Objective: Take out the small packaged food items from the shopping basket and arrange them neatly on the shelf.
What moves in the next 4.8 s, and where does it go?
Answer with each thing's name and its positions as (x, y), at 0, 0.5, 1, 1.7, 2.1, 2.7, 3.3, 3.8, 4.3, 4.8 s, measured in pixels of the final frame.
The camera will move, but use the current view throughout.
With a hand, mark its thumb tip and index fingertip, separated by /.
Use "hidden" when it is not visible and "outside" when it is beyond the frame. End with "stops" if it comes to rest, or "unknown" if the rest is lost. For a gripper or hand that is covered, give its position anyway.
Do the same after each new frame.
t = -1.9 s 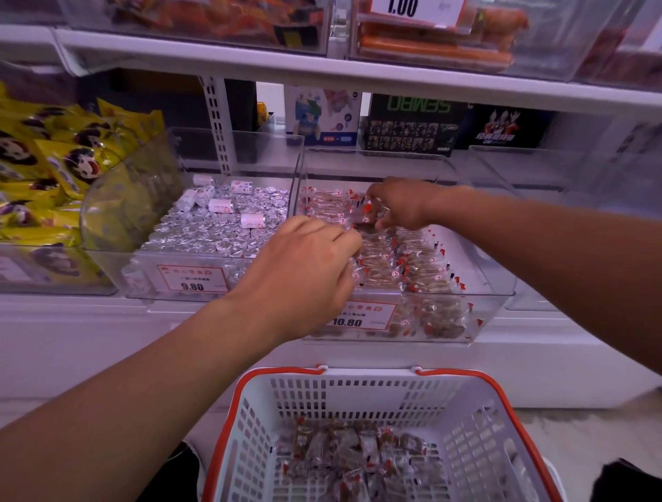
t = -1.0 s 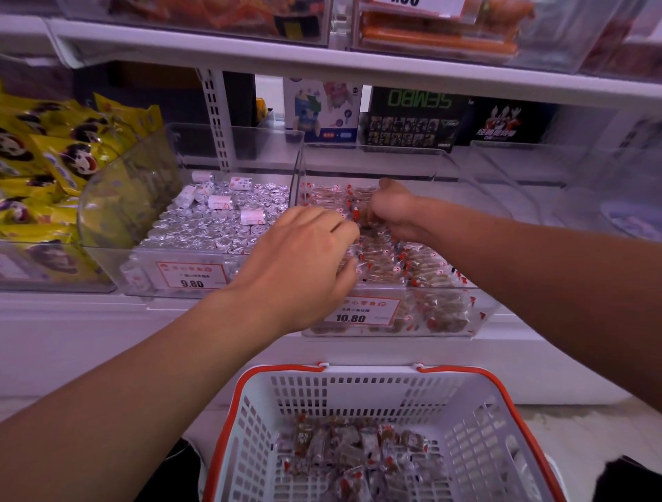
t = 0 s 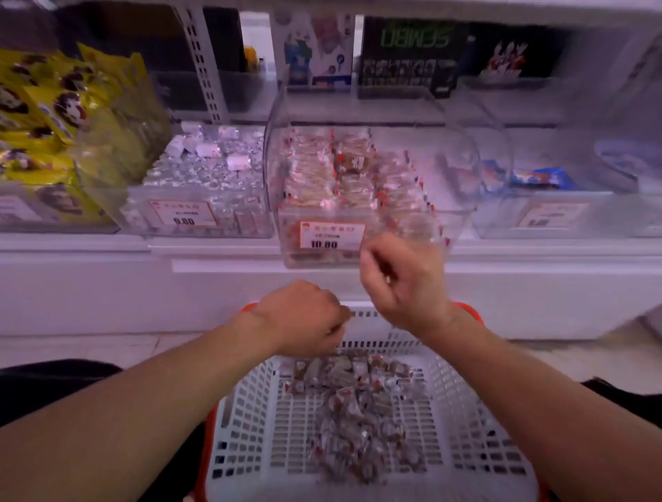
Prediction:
bunch of clear-wrapped brown snacks: hidden hidden (352, 441) (373, 338) (381, 233) (390, 217) (386, 175) (350, 153) (348, 160) (354, 171)
left hand: (349, 326)/(326, 327) (358, 445)/(326, 425) (341, 447)/(321, 453) (346, 339)/(345, 339) (351, 228)/(364, 234) (381, 172)/(383, 198) (396, 146)/(388, 141) (305, 158)/(301, 161) (306, 182)/(305, 178) (324, 184)/(314, 189)
right hand: (364, 242)/(362, 253) (382, 458)/(410, 402) (363, 445)/(370, 434) (388, 350)/(388, 345) (396, 247)/(385, 230) (401, 230)/(391, 192) (383, 205)/(371, 184) (349, 175)/(351, 151) (355, 177)/(345, 151) (356, 131)/(352, 110)

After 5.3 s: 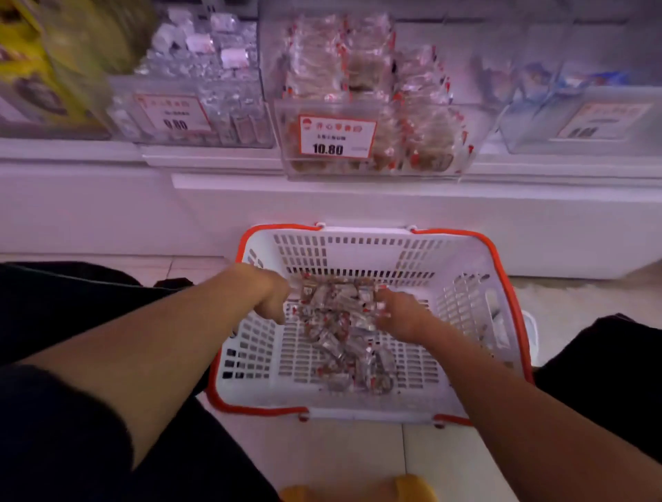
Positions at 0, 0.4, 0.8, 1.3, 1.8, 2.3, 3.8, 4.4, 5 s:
bunch of clear-wrapped brown snacks: hidden hidden (347, 312) (352, 333) (362, 341) (364, 340) (405, 134) (397, 156) (371, 63)
left hand: (287, 316)/(277, 299) (318, 303)/(279, 290) (330, 297)/(322, 298) (338, 343)/(329, 314) (342, 345)/(334, 347) (354, 348)/(340, 357) (423, 210)/(433, 193) (382, 220)/(402, 159) (277, 50)/(250, 43)
right hand: (373, 316)/(374, 301) (393, 319)/(425, 296) (365, 316)/(373, 299) (370, 342)/(370, 328) (384, 335)/(391, 332) (387, 324)/(392, 327) (415, 170)/(401, 41) (398, 191)/(384, 145) (375, 80)/(392, 62)

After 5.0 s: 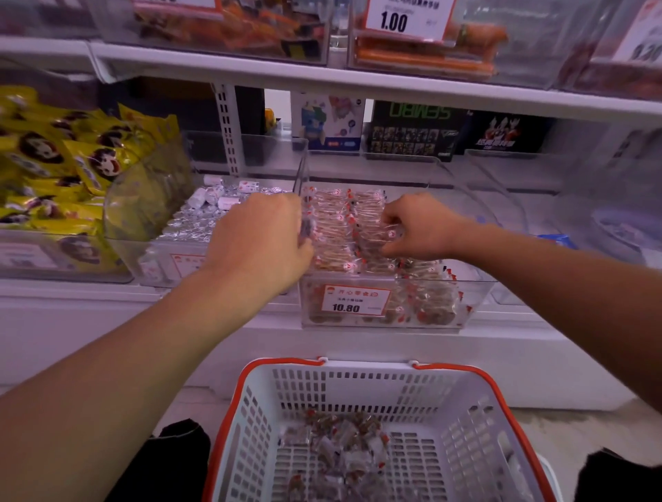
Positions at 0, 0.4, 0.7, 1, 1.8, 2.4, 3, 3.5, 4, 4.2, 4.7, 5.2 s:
bunch of clear-wrapped brown snacks: hidden hidden hidden hidden hidden outside outside (374, 422) (390, 373) (399, 360) (384, 372) (383, 391)
left hand: (309, 235)/(292, 236) (293, 230)/(278, 245) (291, 228)/(278, 244) (290, 230)/(279, 243) (317, 497)/(305, 469) outside/(277, 499) outside (371, 387)/(371, 409) (414, 319)/(439, 366) (419, 338)/(449, 362) (433, 359)/(437, 354) (452, 363)/(440, 351)
right hand: (381, 246)/(393, 234) (374, 250)/(362, 220) (362, 250)/(357, 207) (346, 236)/(351, 208) (366, 467)/(374, 469) outside/(379, 497) outside/(387, 499) (423, 425)/(397, 411) (443, 368)/(423, 338) (442, 347)/(423, 327) (410, 369)/(385, 314) (409, 405)/(375, 338)

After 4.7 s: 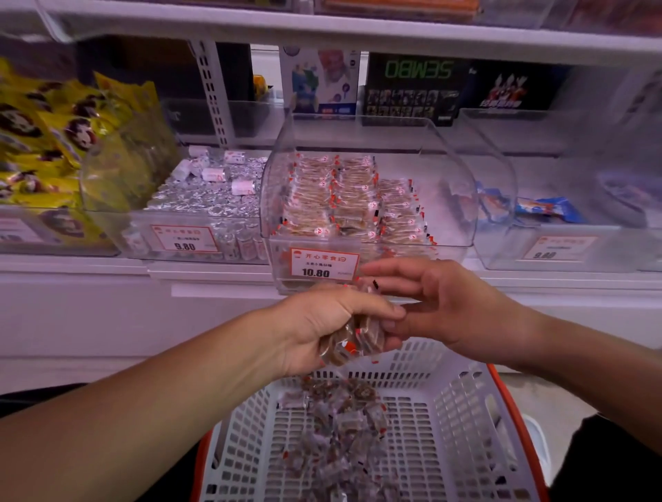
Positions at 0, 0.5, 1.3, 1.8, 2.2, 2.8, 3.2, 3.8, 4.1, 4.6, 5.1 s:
bunch of clear-wrapped brown snacks: (355, 333) (352, 352) (381, 220) (363, 215) (357, 223) (355, 214) (358, 219) stops
bunch of clear-wrapped brown snacks: hidden hidden hidden hidden hidden hidden hidden (350, 498) (337, 483) (346, 475) (348, 475)
left hand: (404, 320)/(408, 315) (419, 323)/(415, 313) (354, 151)/(406, 219) (332, 187)/(340, 175) (358, 228)/(346, 212) (352, 221)/(338, 215) (370, 271)/(348, 282) outside/(288, 454) (296, 484)/(299, 429) (293, 457)/(307, 425) (309, 462)/(300, 451)
right hand: (383, 332)/(361, 278) (379, 365)/(349, 302) (380, 259)/(377, 211) (362, 236)/(380, 218) (372, 239)/(375, 215) (363, 234)/(379, 216) (389, 290)/(383, 295) outside/(418, 467) (348, 498)/(369, 465) outside/(386, 495) (382, 494)/(378, 478)

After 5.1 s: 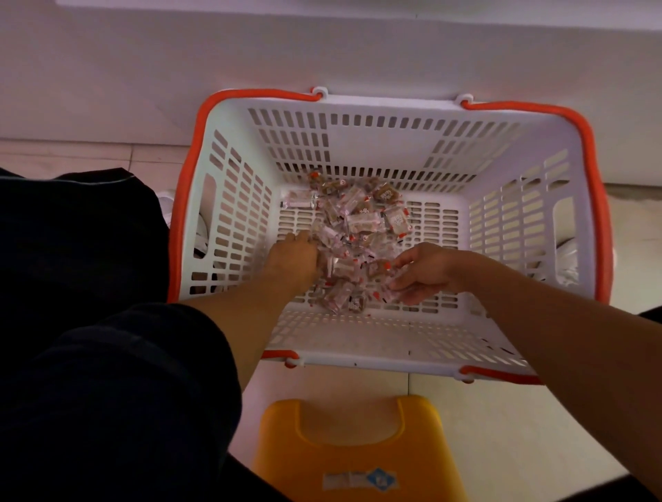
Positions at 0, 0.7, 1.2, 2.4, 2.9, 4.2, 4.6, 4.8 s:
bunch of clear-wrapped brown snacks: (357, 272) (384, 91) hidden outside outside hidden hidden hidden
left hand: (317, 259)/(307, 249) (399, 54)/(413, 124) unknown
right hand: (391, 291)/(389, 277) (472, 139)/(444, 72) unknown

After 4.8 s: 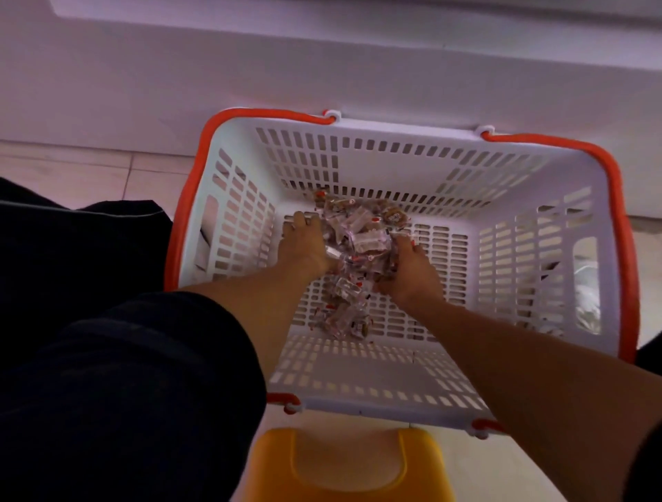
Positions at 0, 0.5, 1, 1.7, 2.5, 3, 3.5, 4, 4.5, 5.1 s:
bunch of clear-wrapped brown snacks: (355, 264) (363, 275) (392, 189) hidden hidden hidden hidden hidden hidden outside
left hand: (336, 262)/(315, 222) (338, 267)/(312, 254) (405, 170)/(420, 180) unknown
right hand: (375, 283)/(390, 242) (398, 303)/(410, 300) (449, 246)/(431, 231) unknown

